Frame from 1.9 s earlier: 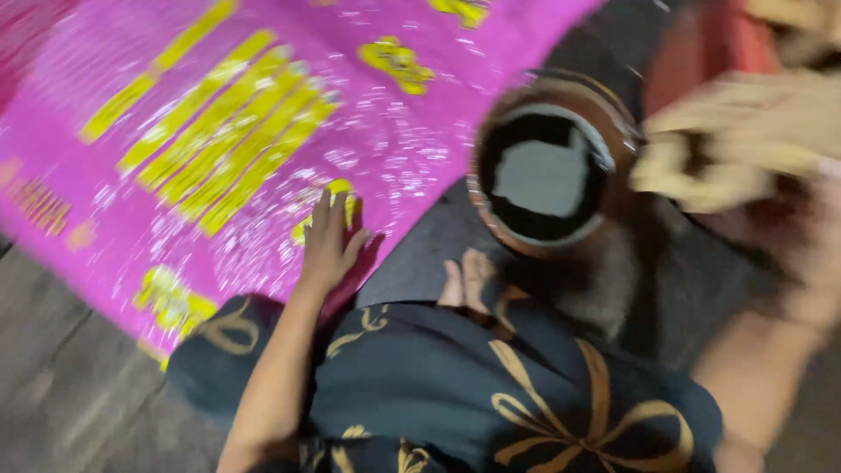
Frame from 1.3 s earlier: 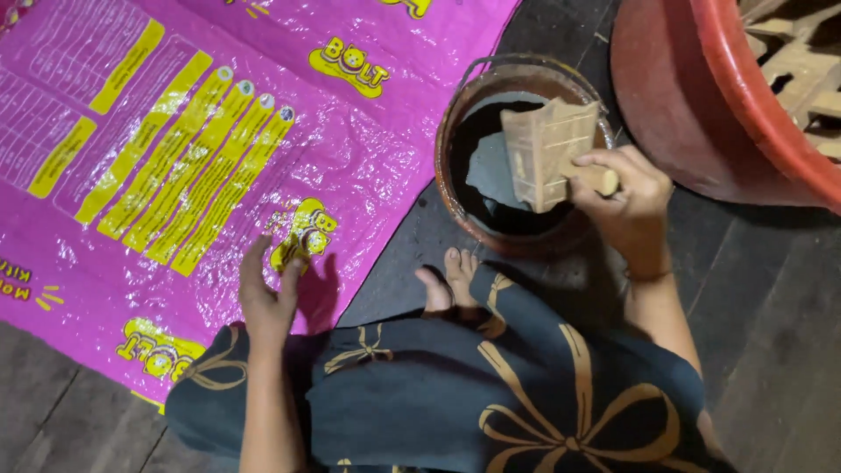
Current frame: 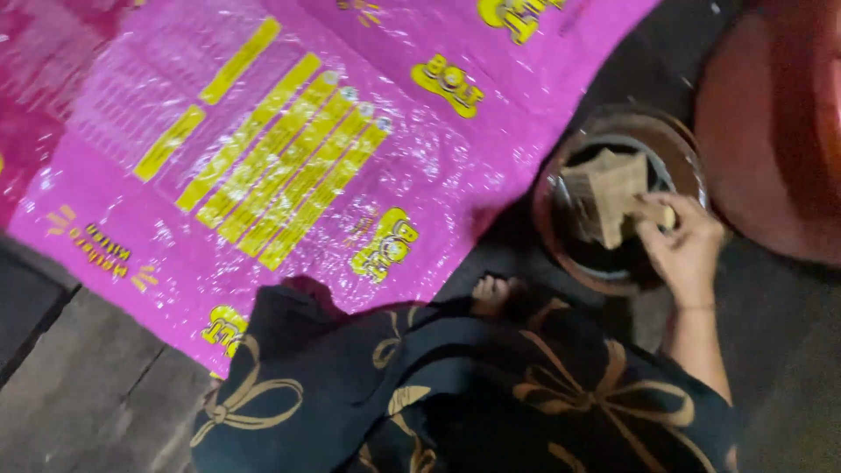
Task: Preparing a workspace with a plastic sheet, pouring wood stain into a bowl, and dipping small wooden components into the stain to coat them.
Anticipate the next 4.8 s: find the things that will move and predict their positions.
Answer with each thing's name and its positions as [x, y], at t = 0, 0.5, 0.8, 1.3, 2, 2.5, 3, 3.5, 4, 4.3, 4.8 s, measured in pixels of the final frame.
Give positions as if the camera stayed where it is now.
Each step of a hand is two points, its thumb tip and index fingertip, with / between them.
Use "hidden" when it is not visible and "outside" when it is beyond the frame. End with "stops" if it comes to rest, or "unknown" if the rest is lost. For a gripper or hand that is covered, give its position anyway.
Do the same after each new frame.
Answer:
brown bucket of wood stain: [620, 200] [620, 200] [620, 200] [620, 200] [618, 201] [597, 186] [416, 151] [339, 169] stops
small wooden box piece with peg: [608, 197] [623, 205] [635, 205] [641, 210] [651, 202] [636, 175] [443, 125] [343, 139] [334, 155] [330, 161] [337, 172]
left hand: [275, 350]/[251, 327] [201, 288]/[182, 267] [482, 219]/[469, 183] [563, 189]/[551, 170] [548, 190]/[548, 177] [517, 186]/[510, 171] [339, 194]/[325, 184] [272, 219]/[258, 214] [270, 215]/[255, 213] [265, 216]/[249, 214] [264, 210]/[242, 212]
right hand: [647, 216]/[645, 199] [646, 222]/[668, 205] [655, 212]/[671, 206] [675, 213]/[683, 201] [671, 209]/[694, 202] [668, 188]/[683, 181] [471, 133]/[484, 107] [354, 144]/[353, 118] [354, 153]/[350, 137] [348, 165]/[340, 150] [352, 168]/[351, 155]

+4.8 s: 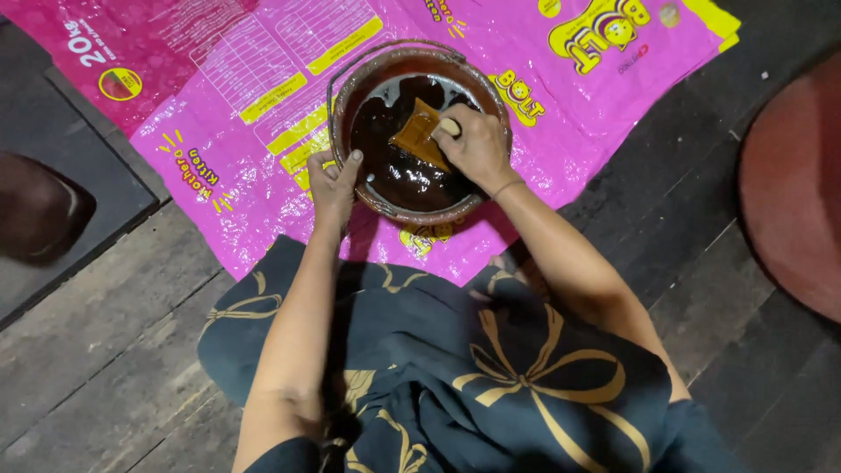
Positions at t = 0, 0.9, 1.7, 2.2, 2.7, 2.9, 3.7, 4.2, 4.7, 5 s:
small wooden box piece with peg: [423, 134] [425, 101] [432, 131] [444, 95] [450, 70] [429, 127] [435, 124] [441, 130] [457, 103] [457, 126]
left hand: [355, 154]/[333, 156] [400, 105]/[362, 121] [422, 142]/[381, 133] [426, 122]/[379, 118] [433, 125]/[373, 111] [419, 153]/[372, 136] [430, 164]/[381, 140] [433, 164]/[384, 143] [448, 139]/[412, 97] [460, 146]/[437, 83]
right hand: [436, 133]/[439, 121] [469, 144]/[481, 131] [490, 133]/[496, 116] [465, 93]/[483, 58] [491, 78]/[515, 40] [454, 115]/[475, 85] [467, 126]/[495, 106] [466, 123]/[497, 110] [478, 125]/[499, 71] [456, 121]/[438, 60]

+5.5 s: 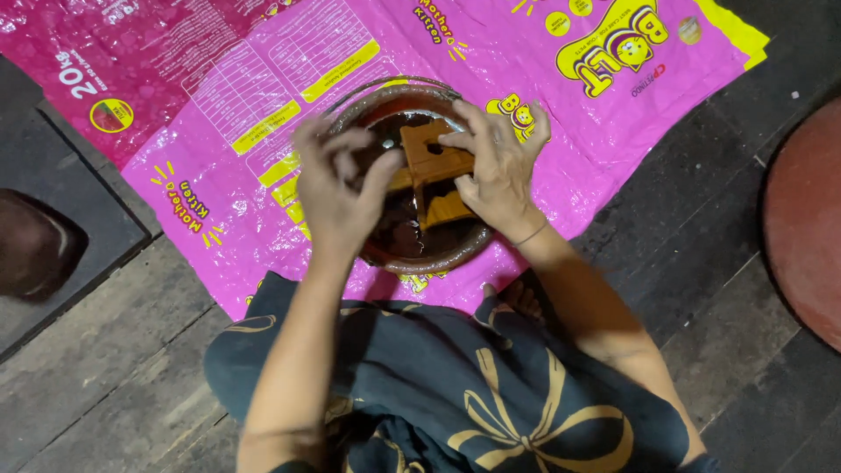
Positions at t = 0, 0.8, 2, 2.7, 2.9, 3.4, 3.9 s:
small wooden box piece with peg: [438, 171] [421, 173] [433, 189] [441, 190] [441, 187] [450, 185] [439, 199]
left hand: [403, 169]/[340, 127] [406, 205]/[352, 190] [420, 223]/[372, 181] [425, 232]/[378, 186] [422, 228]/[374, 184] [430, 238]/[377, 186] [419, 230]/[372, 184]
right hand: [464, 166]/[458, 105] [436, 166]/[462, 122] [463, 189]/[493, 159] [479, 194]/[506, 172] [480, 195]/[501, 174] [490, 203]/[517, 179] [476, 201]/[501, 176]

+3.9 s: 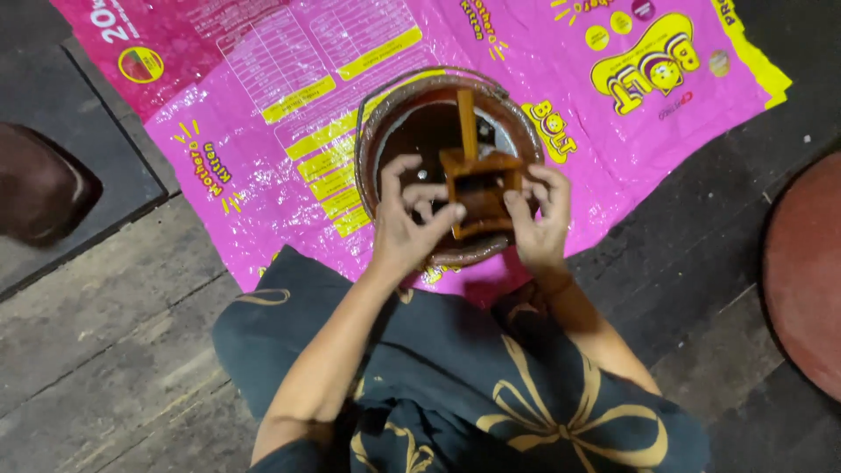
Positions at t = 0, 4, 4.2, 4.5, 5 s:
small wooden box piece with peg: [481, 191] hidden hidden hidden [194, 8]
small wooden box piece with peg: hidden outside outside outside [487, 189]
right hand: [514, 198]/[542, 176] outside outside outside [494, 184]/[499, 180]

